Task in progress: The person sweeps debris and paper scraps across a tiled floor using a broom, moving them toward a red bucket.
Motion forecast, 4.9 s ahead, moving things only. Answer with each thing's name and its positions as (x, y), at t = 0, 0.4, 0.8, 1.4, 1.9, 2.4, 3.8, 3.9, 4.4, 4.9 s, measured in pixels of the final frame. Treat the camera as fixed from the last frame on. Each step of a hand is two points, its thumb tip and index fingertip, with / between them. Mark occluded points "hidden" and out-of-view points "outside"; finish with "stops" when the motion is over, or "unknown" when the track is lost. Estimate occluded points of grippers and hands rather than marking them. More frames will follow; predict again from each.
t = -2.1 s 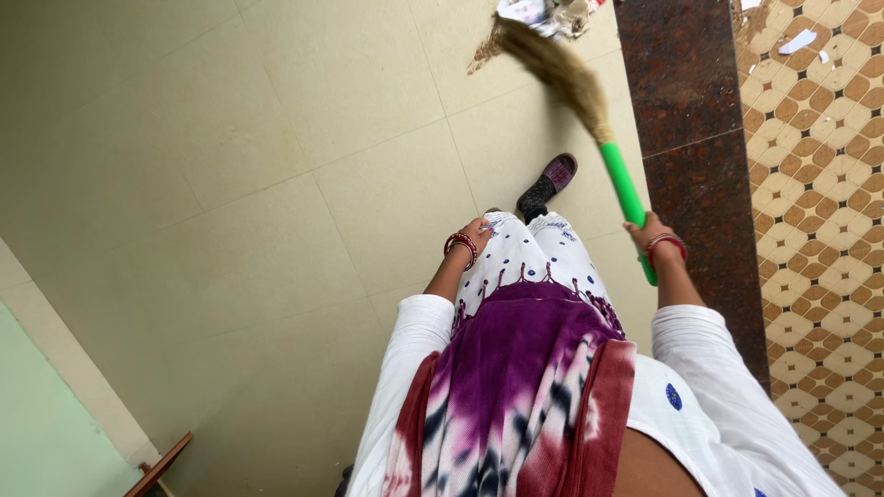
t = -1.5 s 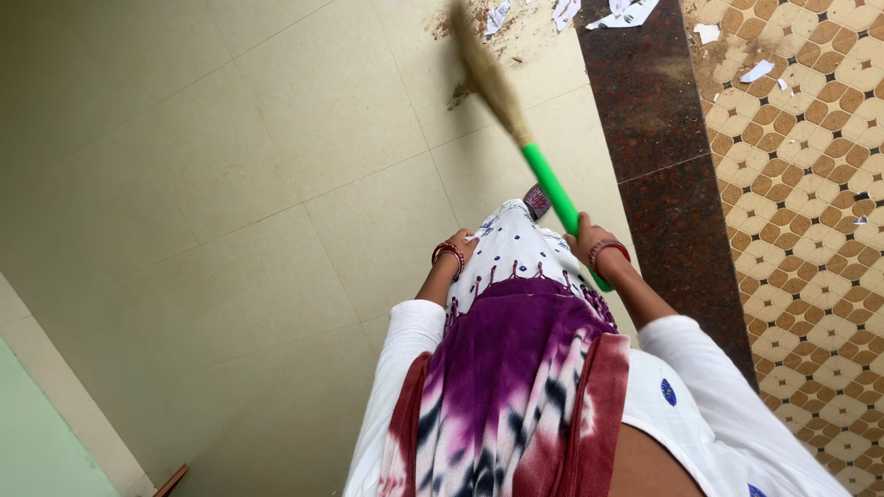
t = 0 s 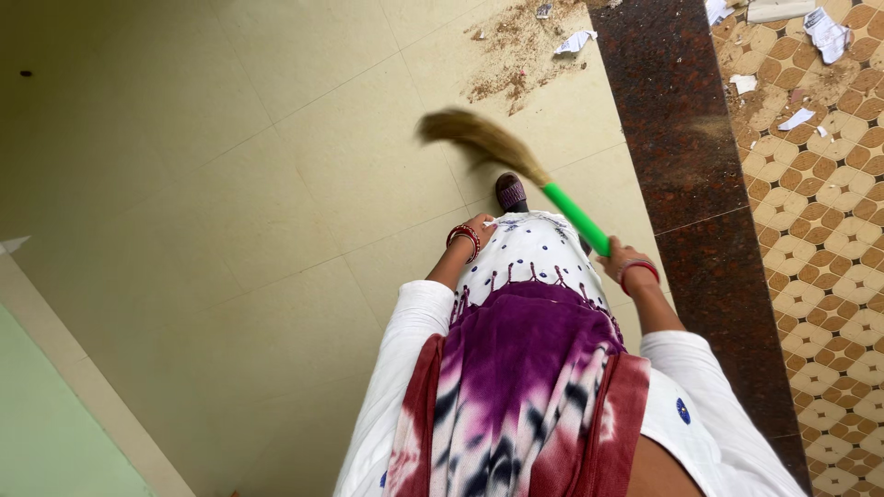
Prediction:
grass broom with green handle: (547, 188) (690, 120) (492, 133) (661, 96) (488, 61) (619, 39) outside outside outside outside
left hand: (498, 223)/(493, 219) (488, 222)/(483, 215) (489, 220)/(485, 215) (469, 206)/(464, 202) (468, 182)/(462, 180) (485, 111)/(479, 110) (416, 21)/(414, 24) (416, 19)/(414, 22) outside outside
right hand: (598, 257)/(610, 244) (655, 197)/(672, 206) (551, 210)/(563, 194) (652, 173)/(671, 176) (546, 145)/(560, 127) (658, 126)/(678, 115) outside outside outside outside

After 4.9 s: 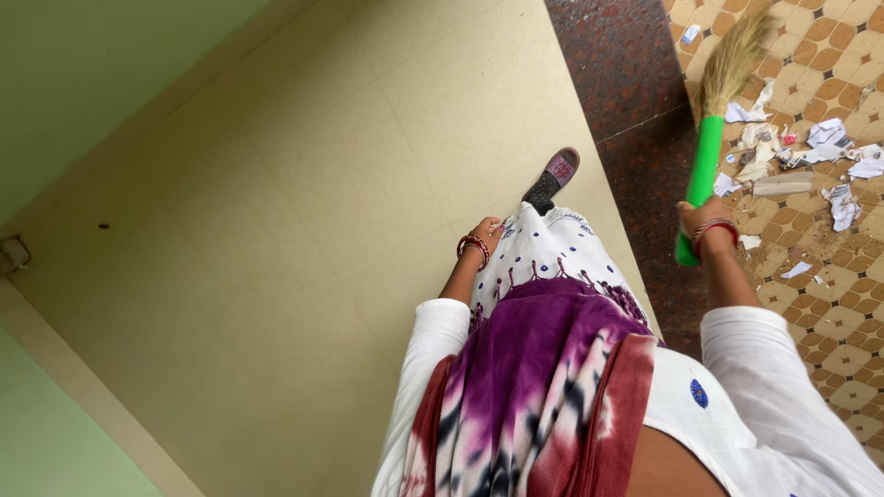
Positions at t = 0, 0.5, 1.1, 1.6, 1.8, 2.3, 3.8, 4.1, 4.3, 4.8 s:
grass broom with green handle: (713, 121) (502, 145) (628, 90) (357, 148) (356, 136) (545, 5) (545, 13) outside outside (655, 112)
left hand: (505, 224)/(500, 219) (488, 203)/(482, 197) (406, 183)/(404, 177) (407, 190)/(405, 184) (385, 214)/(383, 210) (399, 190)/(397, 185) (478, 106)/(476, 101) (478, 92)/(472, 86) (484, 95)/(478, 90) (560, 31)/(558, 22)
right hand: (682, 205)/(710, 207) (568, 198)/(570, 176) (579, 186)/(612, 181) (429, 171)/(421, 149) (414, 154)/(421, 152) (521, 100)/(543, 102) (590, 113)/(609, 94) (642, 74)/(665, 65) (658, 67)/(681, 71) (649, 205)/(670, 199)

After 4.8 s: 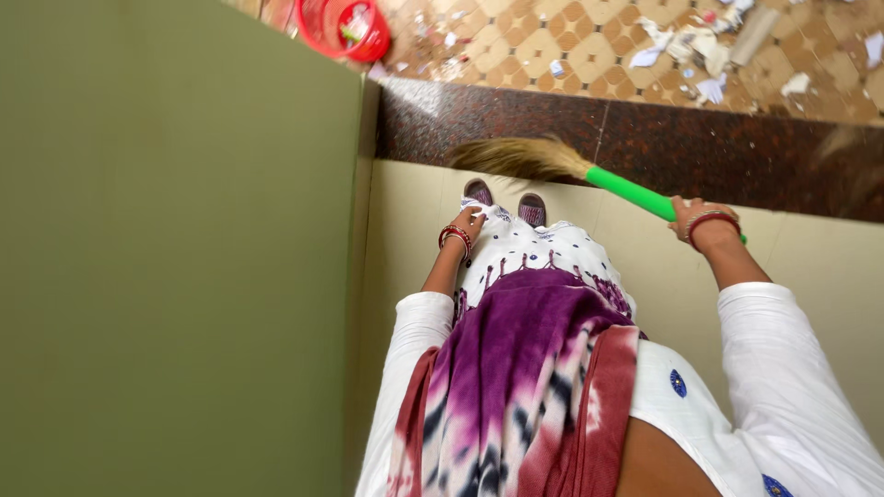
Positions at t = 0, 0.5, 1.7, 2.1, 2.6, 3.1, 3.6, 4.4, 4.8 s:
grass broom with green handle: (593, 175) (682, 205) (746, 220) (746, 277) (798, 190) (856, 220) outside outside outside
left hand: (488, 214)/(482, 207) (468, 181)/(462, 174) (617, 132)/(616, 121) (638, 141)/(635, 131) (706, 132)/(698, 124) (800, 111)/(786, 103) (848, 103)/(834, 95) outside outside
right hand: (666, 225)/(676, 202) (607, 304)/(622, 310) (646, 304)/(651, 312) (669, 271)/(654, 282) (699, 278)/(704, 291) (769, 241)/(748, 255) (845, 265)/(829, 284) outside outside

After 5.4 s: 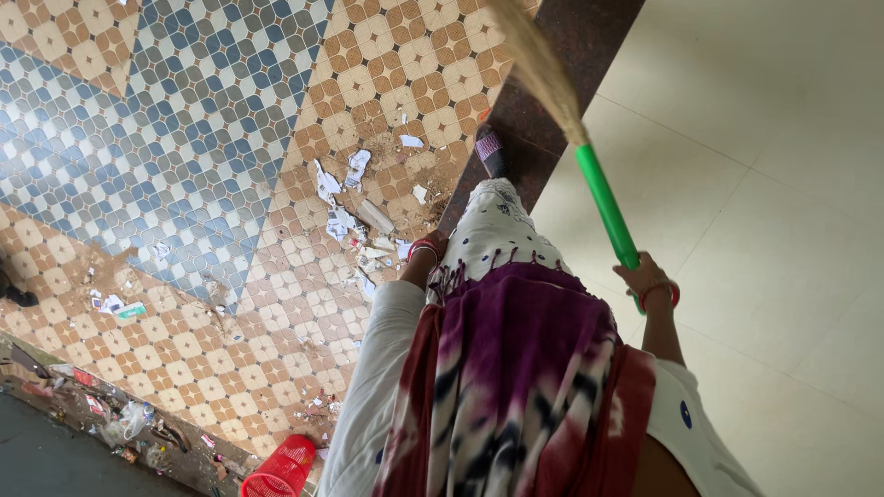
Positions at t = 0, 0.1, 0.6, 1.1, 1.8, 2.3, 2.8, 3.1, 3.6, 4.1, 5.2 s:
grass broom with green handle: (581, 149) (627, 146) (561, 79) outside outside outside outside outside outside outside outside
left hand: (454, 239)/(450, 241) (457, 224)/(452, 226) (489, 117)/(483, 120) (484, 27)/(495, 48) outside outside outside outside outside outside outside
right hand: (613, 266)/(631, 260) (620, 256)/(634, 259) (585, 171)/(598, 174) (522, 50)/(518, 25) outside outside outside outside outside outside outside

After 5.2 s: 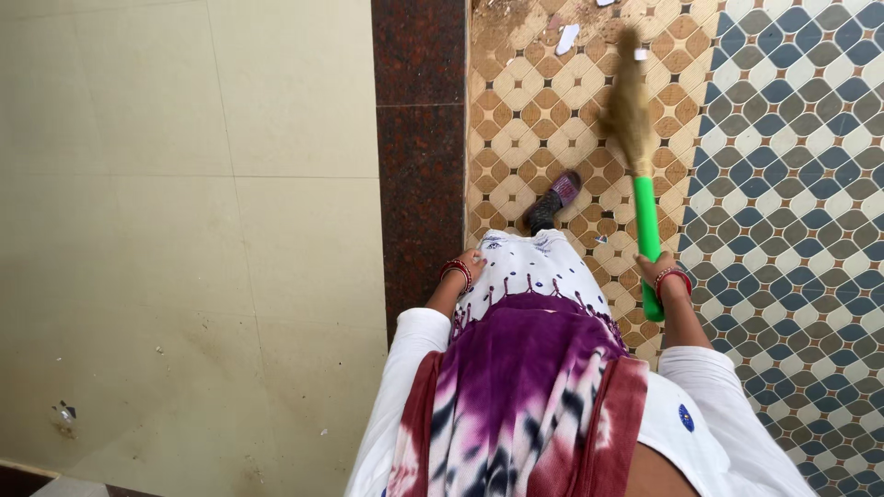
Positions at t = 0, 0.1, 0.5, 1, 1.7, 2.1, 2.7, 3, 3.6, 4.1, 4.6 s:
grass broom with green handle: (642, 179) (673, 161) (549, 150) (619, 106) (591, 69) (570, 40) (616, 15) (628, 33) outside outside outside
small white paper strip: (566, 39) (566, 39) (566, 39) (693, 7) (723, 24) stops
left hand: (491, 255)/(484, 248) (496, 240)/(488, 233) (519, 202)/(511, 195) (491, 214)/(483, 214) (495, 162)/(487, 158) (485, 130)/(477, 128) (504, 106)/(493, 108) (568, 103)/(554, 110) (588, 81)/(572, 88) (594, 43)/(580, 49) (587, 106)/(570, 114)
right hand: (631, 255)/(652, 262) (643, 245)/(666, 252) (598, 220)/(614, 207) (615, 207)/(633, 209) (603, 172)/(622, 172) (598, 116)/(618, 111) (718, 90)/(734, 71) (773, 11)/(754, 0) outside outside outside

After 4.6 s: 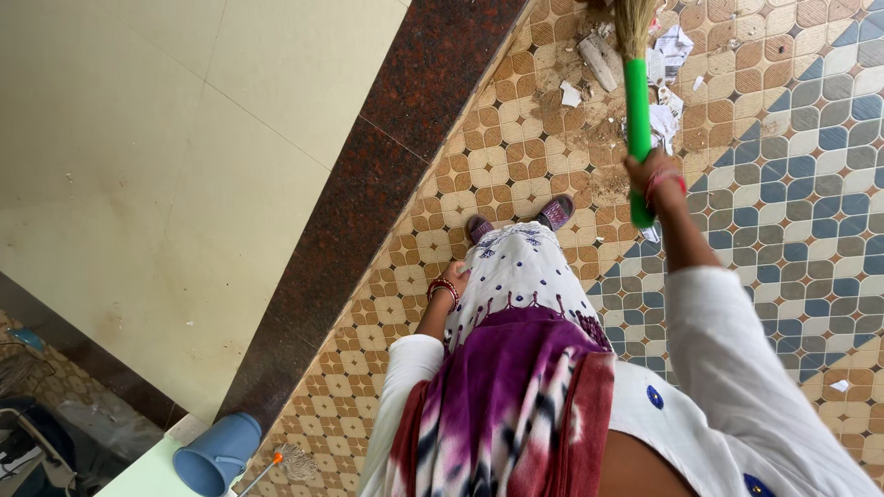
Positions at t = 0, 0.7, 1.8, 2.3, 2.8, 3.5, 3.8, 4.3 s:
grass broom with green handle: (635, 69) (654, 208) (686, 152) (553, 84) (696, 90) (650, 25) (621, 64) (874, 36)
crumpled printed white paper: (659, 133) (659, 133) (745, 152) (743, 138) stops
heap of paper scraps and debris: (662, 44) (677, 59) (854, 164) (854, 164) (859, 112) outside stops
left hand: (477, 266)/(468, 257) (514, 228)/(509, 218) (463, 165)/(461, 158) (463, 145)/(463, 137) (443, 149)/(439, 144) (508, 109)/(505, 103) (545, 90)/(539, 84) (557, 92)/(551, 88)
right hand: (625, 161)/(647, 162) (629, 279)/(647, 284) (607, 206)/(617, 225) (534, 159)/(549, 167) (603, 159)/(615, 171) (596, 139)/(615, 145) (629, 148)/(648, 147) (761, 121)/(770, 140)

